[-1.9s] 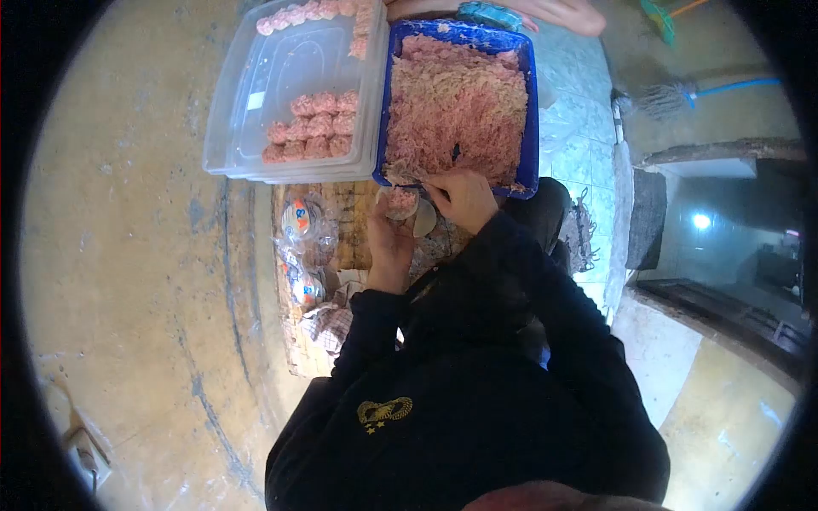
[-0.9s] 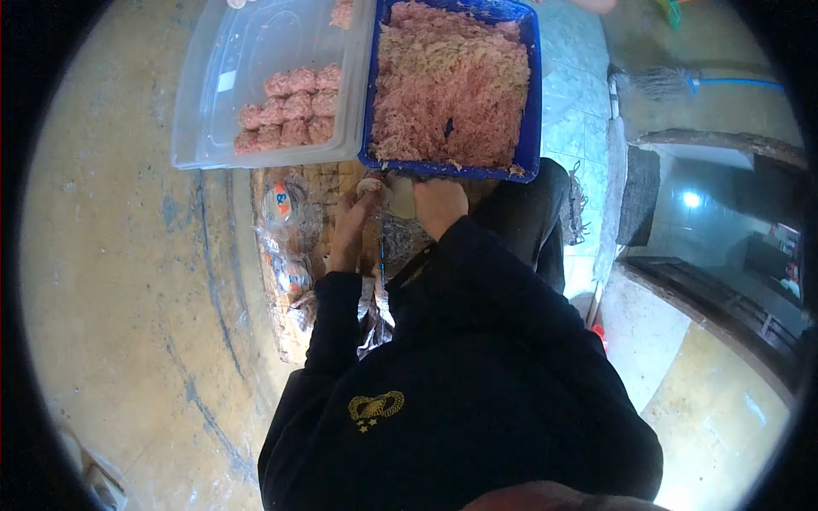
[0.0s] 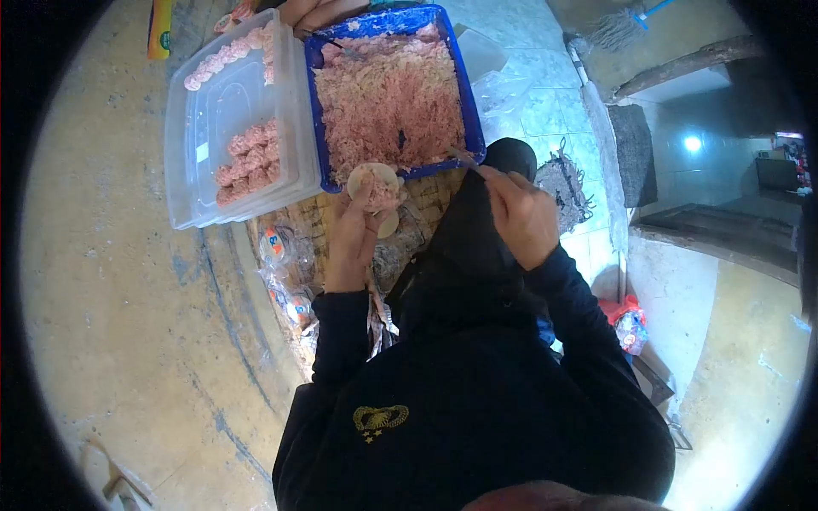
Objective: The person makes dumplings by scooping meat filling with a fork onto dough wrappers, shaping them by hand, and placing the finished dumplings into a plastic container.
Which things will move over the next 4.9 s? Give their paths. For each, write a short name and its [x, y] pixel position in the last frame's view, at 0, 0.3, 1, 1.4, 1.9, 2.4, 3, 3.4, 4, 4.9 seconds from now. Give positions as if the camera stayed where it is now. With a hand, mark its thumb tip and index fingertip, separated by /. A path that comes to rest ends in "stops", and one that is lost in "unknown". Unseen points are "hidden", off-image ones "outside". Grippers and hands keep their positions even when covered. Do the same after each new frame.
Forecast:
metal fork: [470, 162] [445, 206] [418, 146] [406, 121] [442, 181] [457, 229] [450, 242] [436, 247] [422, 263] [470, 234]
dumpling (round wrapper with meat filling): [374, 188] [406, 191] [349, 235] [348, 205] [386, 194] [426, 245] [379, 238] [405, 264] [379, 276] [398, 212]
left hand: [364, 178]/[373, 171] [393, 177]/[414, 164] [345, 237]/[347, 225] [338, 199]/[350, 189] [383, 186]/[390, 167] [446, 306]/[383, 170] [404, 230]/[394, 207] [454, 283]/[447, 250] [415, 306]/[423, 210] [434, 225]/[426, 193]
right hand: [496, 190]/[489, 171] [464, 215]/[464, 208] [396, 107]/[398, 109] [420, 123]/[420, 117] [462, 181]/[464, 175] [486, 240]/[482, 238] [477, 250]/[481, 250] [452, 262]/[456, 259] [443, 271]/[450, 264] [481, 249]/[494, 256]

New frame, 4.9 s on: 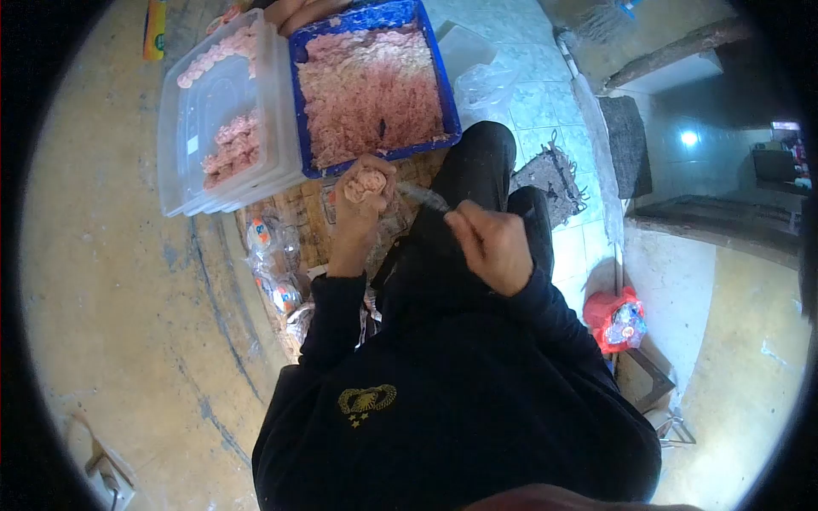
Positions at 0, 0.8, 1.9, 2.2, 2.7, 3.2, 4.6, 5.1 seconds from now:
metal fork: [437, 203] [423, 212] [445, 215] [411, 222] [398, 208] [397, 192] [446, 228] [360, 99]
dumpling (round wrapper with meat filling): [366, 185] [391, 201] [384, 205] [371, 215] [360, 202] [360, 187] [197, 145] [211, 146]
left hand: [400, 195]/[395, 167] [424, 219]/[413, 201] [417, 225]/[407, 179] [410, 222]/[393, 209] [389, 206]/[377, 197] [393, 197]/[375, 179] [202, 159]/[217, 135] [215, 173]/[213, 144]
right hand: [448, 217]/[463, 225] [439, 222]/[454, 228] [463, 223]/[471, 224] [426, 232]/[437, 233] [407, 215]/[429, 217] [408, 204]/[428, 204] [458, 231]/[462, 236] [362, 96]/[376, 93]

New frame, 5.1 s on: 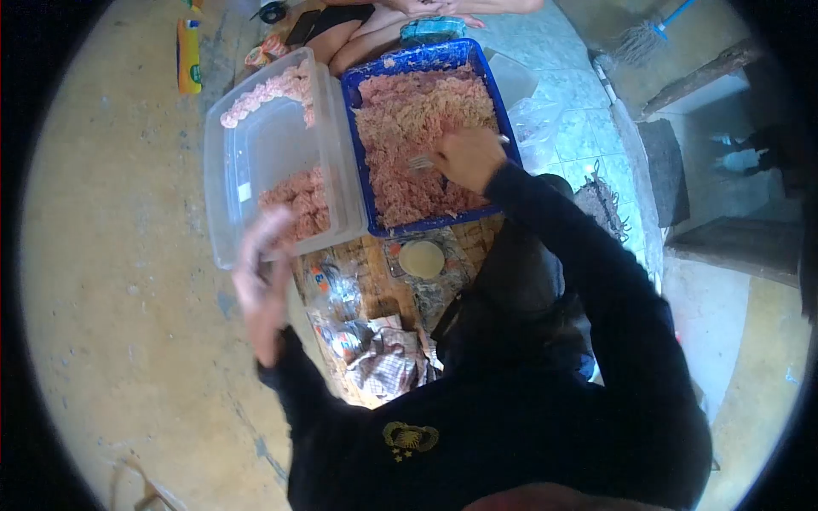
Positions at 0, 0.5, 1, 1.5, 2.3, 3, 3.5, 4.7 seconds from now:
metal fork: [429, 160] [426, 177] [421, 197] [416, 219] [415, 209] [440, 240] [450, 238] [514, 255]
dumpling (round wrapper with meat filling): [421, 258] [426, 256] [411, 257] [392, 226] [374, 259] [390, 246] [408, 250] [432, 254]
left hand: [287, 247]/[282, 216] [429, 268]/[430, 250] [412, 270]/[415, 261] [362, 231]/[382, 210] [365, 262]/[372, 250] [377, 241]/[387, 229] [395, 245]/[404, 236] [468, 278]/[454, 242]
right hand: [432, 157]/[445, 153] [398, 152]/[400, 151] [392, 190]/[397, 184] [435, 248]/[417, 220] [426, 212]/[428, 206] [447, 238]/[455, 230] [459, 242]/[467, 238] [524, 269]/[519, 271]

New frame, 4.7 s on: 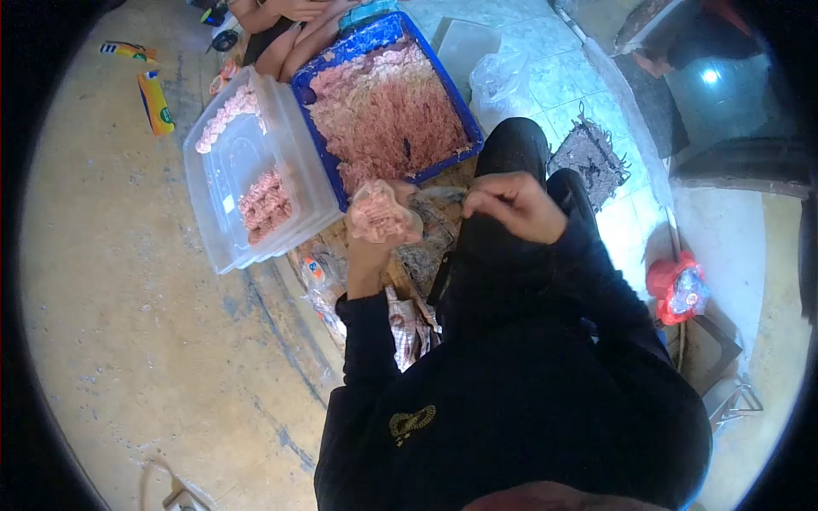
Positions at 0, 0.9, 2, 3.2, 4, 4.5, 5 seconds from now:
metal fork: [456, 194] [436, 208] [412, 219] [405, 223] [419, 217] [409, 181] [390, 196]
dumpling (round wrapper with meat filling): [378, 212] [361, 211] [375, 216] [386, 223] [387, 217] [369, 217] [252, 215]
left hand: [416, 227]/[401, 197] [417, 214]/[399, 176] [414, 240]/[404, 199] [418, 217]/[405, 213] [419, 217]/[406, 211] [404, 218]/[384, 202] [275, 232]/[255, 192]
right hand: [470, 206]/[468, 210] [457, 212]/[461, 214] [426, 225]/[432, 219] [423, 219]/[437, 218] [425, 210]/[448, 210] [423, 184]/[447, 195] [403, 209]/[409, 207]

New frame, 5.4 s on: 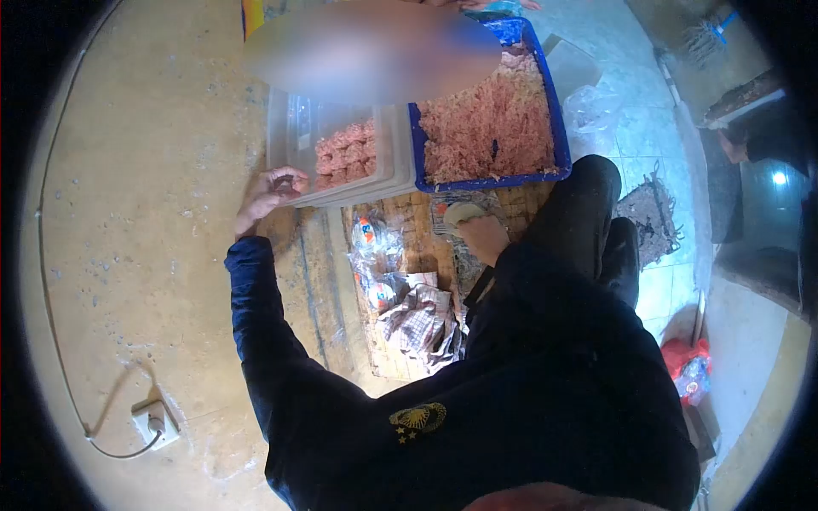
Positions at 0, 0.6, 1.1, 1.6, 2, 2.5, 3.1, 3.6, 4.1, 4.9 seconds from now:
metal fork: [452, 227] [451, 219] [451, 195] [451, 169] [450, 147] [474, 193] [480, 172] [485, 154] [473, 199] [481, 198]
dumpling (round wrapper with meat filling): [291, 187] [312, 185] stops
dumpling (round wrapper with meat filling): [463, 216] [457, 226] [403, 233] [433, 250] [425, 212] [426, 203] [414, 220] [425, 203] [447, 196] [453, 214]
left hand: [290, 194]/[302, 177] [311, 181]/[306, 165] [390, 220]/[406, 206] [420, 240]/[433, 227] [407, 203]/[423, 183] [419, 189]/[427, 173] [407, 216]/[421, 205] [411, 192]/[427, 176] [427, 182]/[450, 160] [436, 201]/[458, 184]
right hand: [465, 237]/[465, 233] [453, 228]/[456, 213] [446, 108]/[449, 110] [426, 128]/[430, 129] [455, 150]/[455, 144] [502, 214]/[482, 189] [480, 121]/[482, 123] [500, 157]/[482, 152] [513, 226]/[482, 198] [493, 204]/[500, 199]

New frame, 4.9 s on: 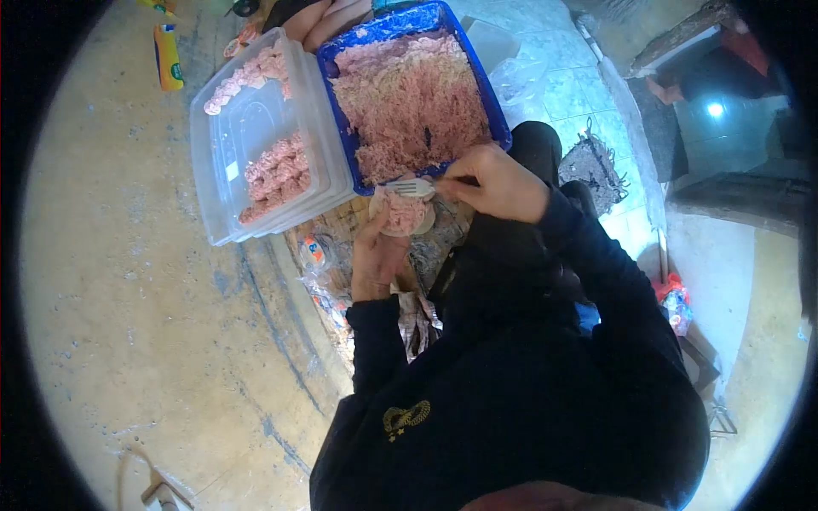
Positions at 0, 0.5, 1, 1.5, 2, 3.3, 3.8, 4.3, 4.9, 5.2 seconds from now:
metal fork: [428, 188] [409, 191] [460, 210] [453, 187] [434, 204] [430, 192] [416, 195] [414, 220] [423, 209] [422, 194]
dumpling (round wrapper with meat filling): [401, 211] [378, 192] [407, 212] [415, 185] [388, 200] [356, 197] [363, 211] [366, 224] [368, 208] [377, 207]
left hand: [381, 201]/[400, 179] [340, 208]/[365, 143] [413, 209]/[399, 189] [424, 190]/[411, 145] [410, 207]/[387, 167] [411, 203]/[393, 175] [408, 225]/[407, 189] [412, 253]/[416, 193] [401, 188]/[381, 192] [394, 185]/[373, 194]
right hand: [443, 190]/[447, 184] [427, 199]/[430, 198] [482, 216]/[482, 214] [477, 196]/[476, 190] [456, 214]/[461, 223] [456, 202]/[458, 205] [438, 217]/[440, 212] [434, 235]/[434, 228] [441, 216]/[444, 221] [437, 202]/[443, 209]

